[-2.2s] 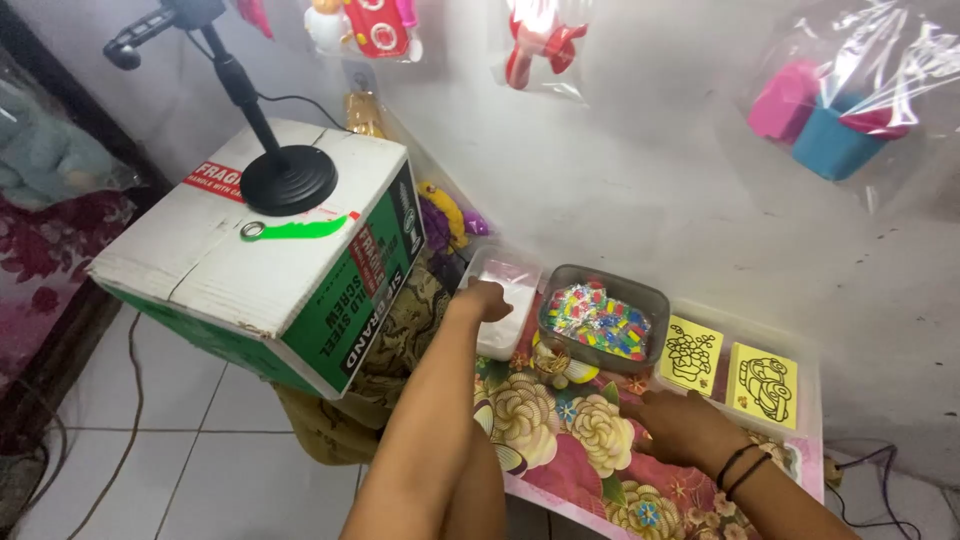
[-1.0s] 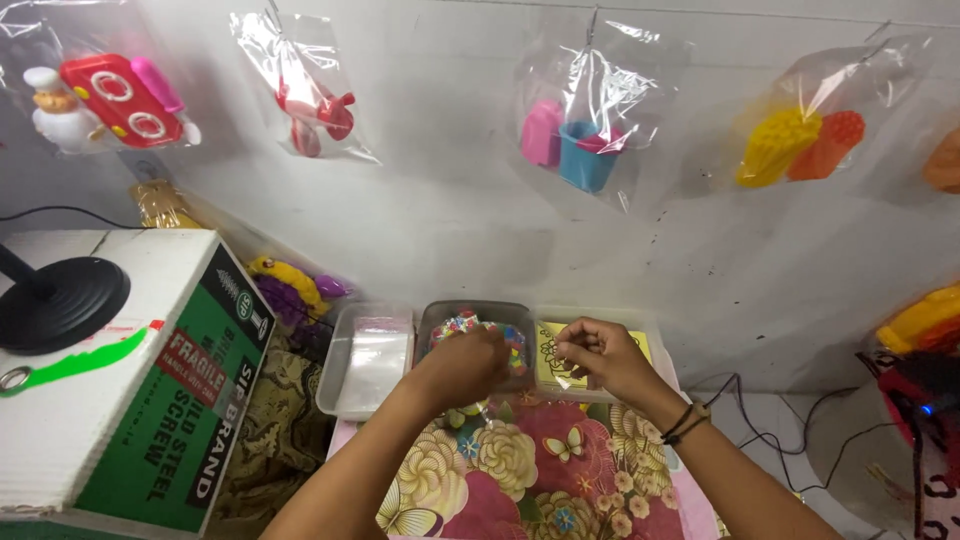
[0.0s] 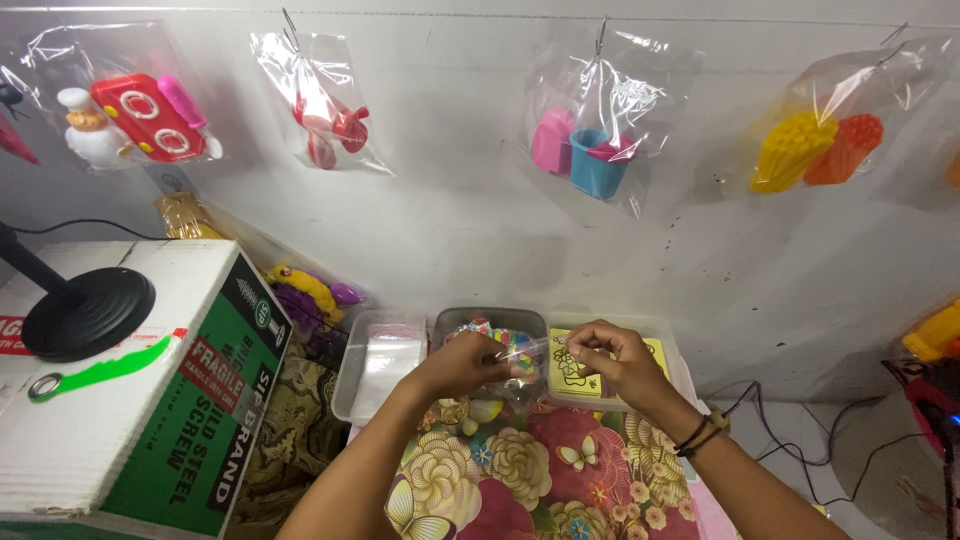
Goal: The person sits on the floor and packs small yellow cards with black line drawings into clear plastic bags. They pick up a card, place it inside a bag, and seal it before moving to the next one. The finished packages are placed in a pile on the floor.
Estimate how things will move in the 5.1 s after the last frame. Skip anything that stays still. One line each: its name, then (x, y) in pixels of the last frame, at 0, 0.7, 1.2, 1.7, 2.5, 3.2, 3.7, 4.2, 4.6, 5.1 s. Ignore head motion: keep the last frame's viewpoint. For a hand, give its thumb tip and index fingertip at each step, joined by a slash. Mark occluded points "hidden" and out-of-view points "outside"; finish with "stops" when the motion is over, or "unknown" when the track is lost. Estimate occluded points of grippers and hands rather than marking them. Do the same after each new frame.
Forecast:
yellow card with car drawing: (653, 355) (653, 355) (653, 355) (653, 355) (653, 355) (637, 358) (630, 371) (581, 358) (578, 366) (582, 368)
small clear plastic bag: (525, 368) (524, 367) (525, 369) (527, 377) (503, 389) (492, 388) (490, 389) stops
left hand: (518, 375)/(492, 382) (515, 375)/(498, 383) (516, 382)/(512, 384) (513, 385)/(498, 388) (503, 381)/(495, 385) (502, 379)/(498, 380) (500, 379)/(495, 379) (498, 381)/(494, 381) stops
right hand: (572, 351)/(569, 351) (567, 352)/(560, 355) (561, 376)/(539, 377) (601, 326)/(571, 329) (622, 392)/(641, 382) (637, 380)/(639, 379) (648, 347)/(635, 341) (606, 351)/(590, 341) (598, 355)/(581, 315) (599, 336)/(576, 332)

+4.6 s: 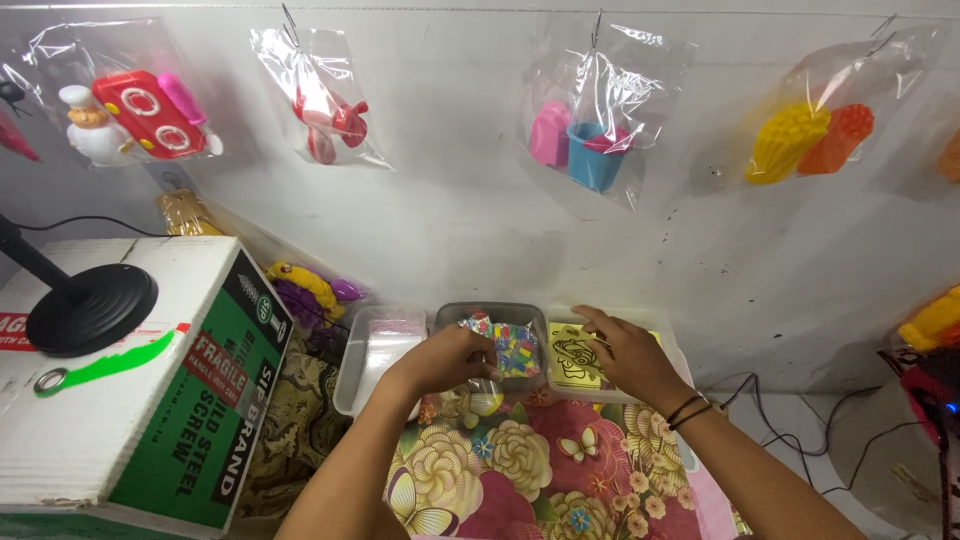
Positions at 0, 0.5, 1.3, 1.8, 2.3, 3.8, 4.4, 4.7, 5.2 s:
yellow card with car drawing: (574, 355) (580, 356) (573, 367) (559, 377) (549, 383) (553, 399) (558, 400) (555, 398) (543, 389)
small clear plastic bag: (483, 386) (483, 386) (483, 388) (485, 392) (488, 395) (494, 398) (497, 397) (503, 396) (519, 390)
left hand: (493, 376)/(489, 374) (495, 374)/(485, 373) (499, 377)/(483, 376) (503, 380)/(488, 379) (505, 384)/(500, 382) stops
right hand: (595, 346)/(578, 307) (595, 326)/(572, 323) (584, 337)/(563, 330) (573, 352)/(551, 337) (571, 373)/(550, 356) (560, 386)/(559, 387) (563, 380)/(568, 382) (567, 385)/(566, 383) (558, 377)/(572, 378)

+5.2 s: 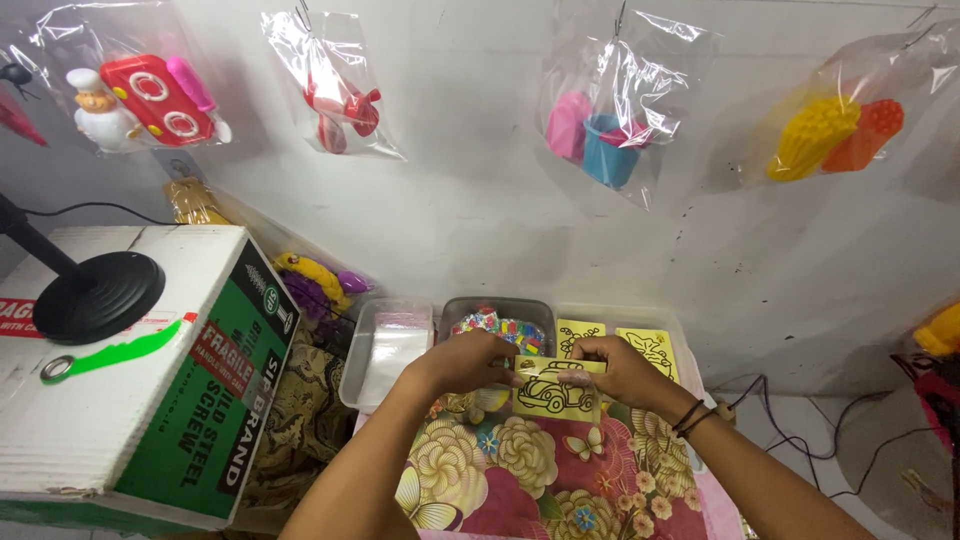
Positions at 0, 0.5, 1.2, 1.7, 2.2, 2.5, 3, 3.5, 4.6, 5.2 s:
yellow card with car drawing: (558, 387) (554, 382) (553, 381) (547, 381) (542, 381) (538, 383) (533, 384) stops
right hand: (565, 373)/(579, 375) (563, 377)/(571, 369) (566, 374)/(573, 366) (562, 377)/(571, 366) (567, 377)/(567, 369) (571, 377)/(567, 370) (570, 380)/(562, 366) (567, 378)/(575, 388) (556, 390)/(571, 396) (556, 389)/(574, 393)

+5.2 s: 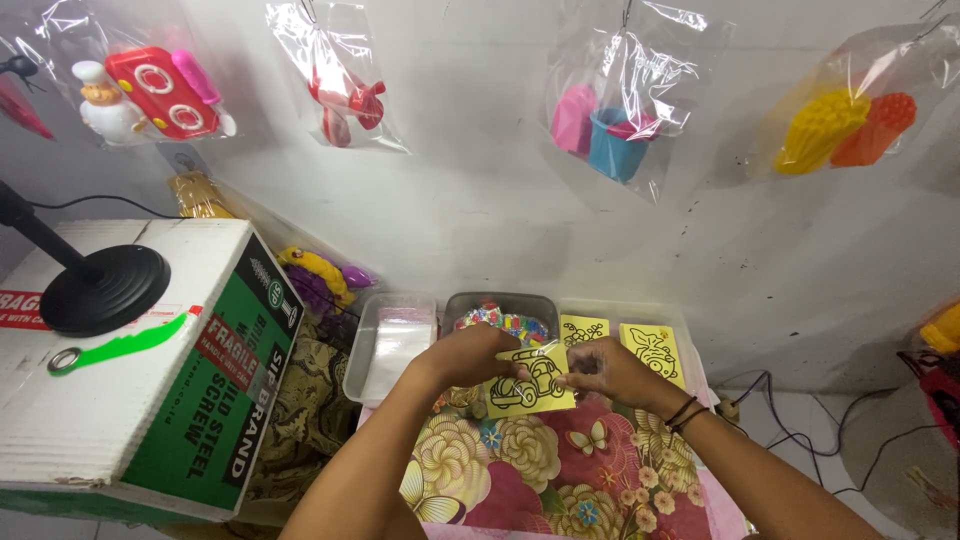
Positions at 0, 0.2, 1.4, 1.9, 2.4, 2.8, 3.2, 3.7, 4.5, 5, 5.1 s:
left hand: (527, 375)/(504, 370) (526, 376)/(505, 369) (528, 378)/(520, 368) (529, 378)/(522, 361) (521, 386)/(533, 347) (521, 387)/(534, 349) (520, 386)/(533, 349) (521, 387)/(534, 348) (510, 373)/(520, 337) stops
right hand: (559, 385)/(577, 390) (561, 386)/(578, 388) (560, 382)/(582, 385) (560, 379)/(583, 382) (557, 376)/(581, 386) (557, 374)/(581, 387) (559, 375)/(583, 389) (559, 379)/(580, 387) (601, 316)/(577, 349) (584, 328)/(574, 348) (583, 322)/(573, 344)

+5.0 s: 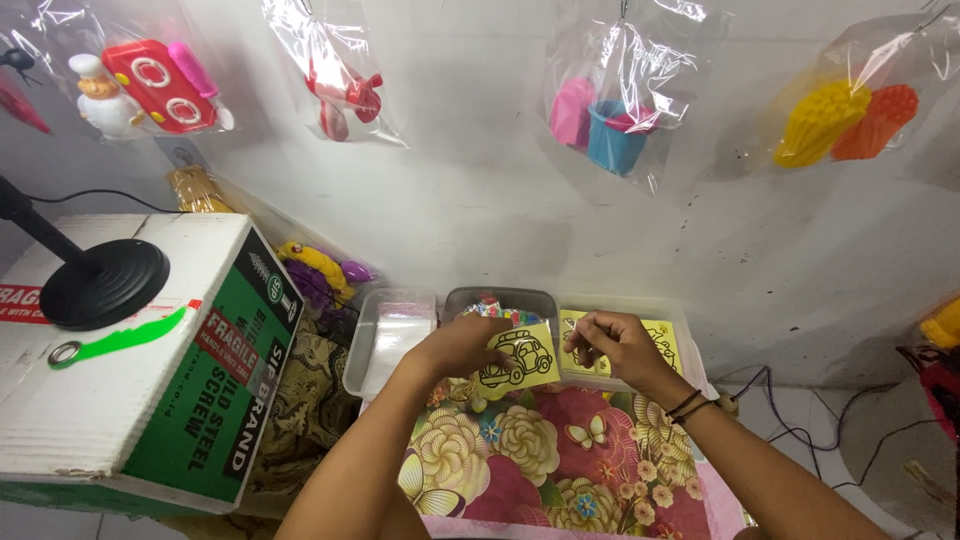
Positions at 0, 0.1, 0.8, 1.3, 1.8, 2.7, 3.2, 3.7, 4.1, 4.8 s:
yellow card with car drawing: (518, 359) (519, 359) (517, 357) (518, 355) (502, 336) (486, 320) (490, 325) stops
small clear plastic bag: (531, 354) (532, 354) (530, 352) (531, 349) (512, 331) (495, 312) (500, 316) (503, 324) stops
left hand: (507, 365)/(515, 333) (510, 366)/(519, 331) (507, 366)/(513, 333) (508, 365)/(514, 332) (490, 341)/(487, 313) (482, 325)/(477, 298) (482, 331)/(480, 302) (483, 335)/(481, 310) (483, 336)/(481, 306) (490, 331)/(489, 300)
right hand: (582, 322)/(573, 342) (582, 316)/(571, 338) (584, 311)/(570, 330) (595, 297)/(585, 304) (538, 327)/(531, 330) (479, 402)/(464, 369) (470, 405)/(468, 380) (462, 413)/(457, 391) (473, 399)/(461, 385) (478, 394)/(471, 386)

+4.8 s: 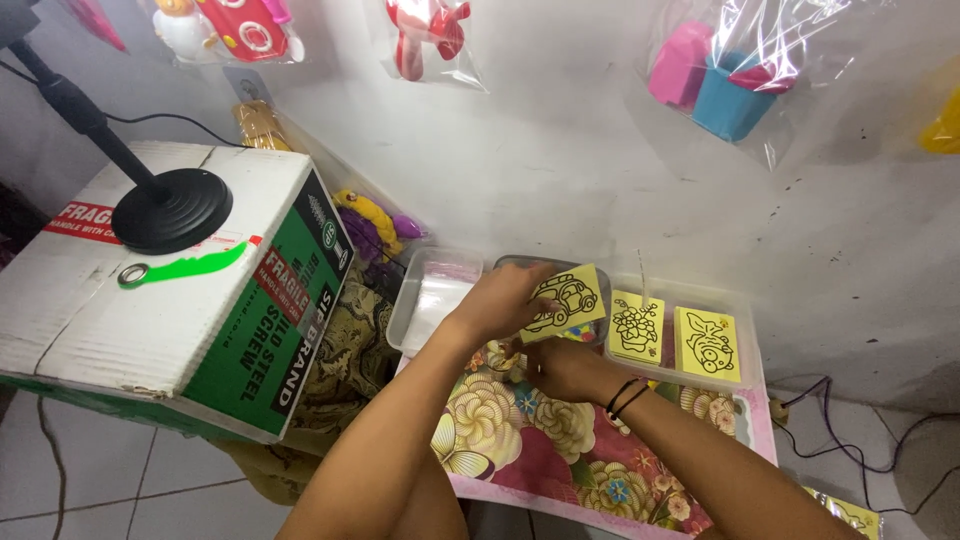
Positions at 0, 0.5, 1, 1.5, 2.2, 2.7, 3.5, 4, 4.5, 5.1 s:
right hand: (531, 369)/(522, 360) (541, 378)/(516, 357) (536, 375)/(516, 362) (536, 371)/(517, 359) (532, 370)/(520, 362) (530, 362)/(525, 363) (532, 356)/(533, 362) (532, 351)/(537, 361) (535, 353)/(541, 363) (534, 355)/(549, 369)

